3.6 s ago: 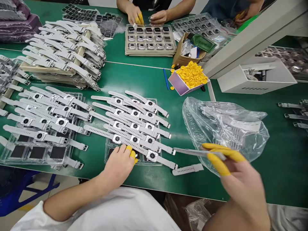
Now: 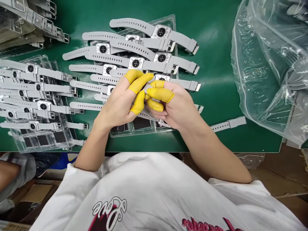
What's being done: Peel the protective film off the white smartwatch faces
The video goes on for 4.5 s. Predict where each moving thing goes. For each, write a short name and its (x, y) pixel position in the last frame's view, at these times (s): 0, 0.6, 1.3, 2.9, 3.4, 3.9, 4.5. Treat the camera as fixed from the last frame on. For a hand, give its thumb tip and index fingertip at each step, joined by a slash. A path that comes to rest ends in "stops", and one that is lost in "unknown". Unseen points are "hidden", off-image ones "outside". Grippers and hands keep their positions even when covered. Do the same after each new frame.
white smartwatch body: (146, 87) (143, 90) (121, 109) (141, 125) stops
white smartwatch body: (120, 128) (120, 128) (120, 128) (113, 128) (133, 79) (137, 91) (135, 86)
light grey perforated strap: hidden hidden (101, 112) (121, 124) (121, 124) hidden hidden
light grey buckle strap: (153, 96) (149, 101) (141, 110) (161, 129) stops
light grey perforated strap: (227, 124) (227, 124) (227, 124) (246, 128) (164, 93) (144, 100) (153, 90)
left hand: (148, 93)/(153, 79) (142, 98)/(154, 85) (95, 114)/(102, 108) (111, 131)/(114, 126) (133, 84)/(140, 63) (128, 100)/(149, 77) (130, 94)/(144, 75)
right hand: (143, 89)/(154, 97) (140, 92)/(152, 100) (153, 112)/(157, 119) (226, 127)/(241, 122) (155, 73)/(145, 91) (139, 96)/(139, 105) (147, 87)/(147, 98)

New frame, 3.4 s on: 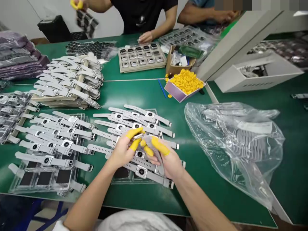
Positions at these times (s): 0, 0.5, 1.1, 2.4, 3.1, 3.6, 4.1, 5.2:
white smartwatch body: (139, 136) (140, 143) (139, 140) (136, 142) (140, 141) (141, 144) (144, 146) (120, 173)
light grey perforated strap: (155, 149) (145, 151) (150, 146) (149, 153) hidden hidden hidden (106, 171)
left hand: (139, 139)/(143, 129) (134, 148)/(148, 137) (136, 145)/(145, 136) (141, 145)/(143, 138) (137, 147)/(145, 136) (138, 146)/(149, 138) (142, 152)/(150, 140) (103, 166)/(101, 165)
right hand: (151, 138)/(146, 145) (142, 147)/(141, 153) (147, 143)/(147, 150) (145, 143)/(143, 149) (142, 148)/(144, 153) (143, 146)/(147, 151) (144, 146)/(149, 153) (142, 174)/(144, 180)

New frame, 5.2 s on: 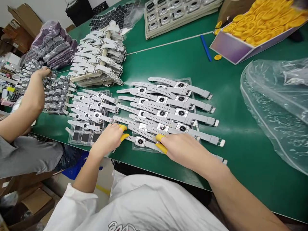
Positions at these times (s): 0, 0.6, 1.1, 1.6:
white smartwatch body: (141, 141) (139, 143) (128, 133) (69, 138)
light grey perforated strap: (128, 137) (122, 138) hidden hidden
clear plastic tray of smartwatches: (161, 114) (158, 121) (160, 138) (85, 125)
left hand: (125, 134)/(124, 133) (151, 154)/(161, 156) (121, 156)/(133, 141) (59, 158)/(79, 145)
right hand: (163, 145)/(165, 150) (160, 85)/(167, 86) (193, 103)/(190, 110) (93, 87)/(101, 87)

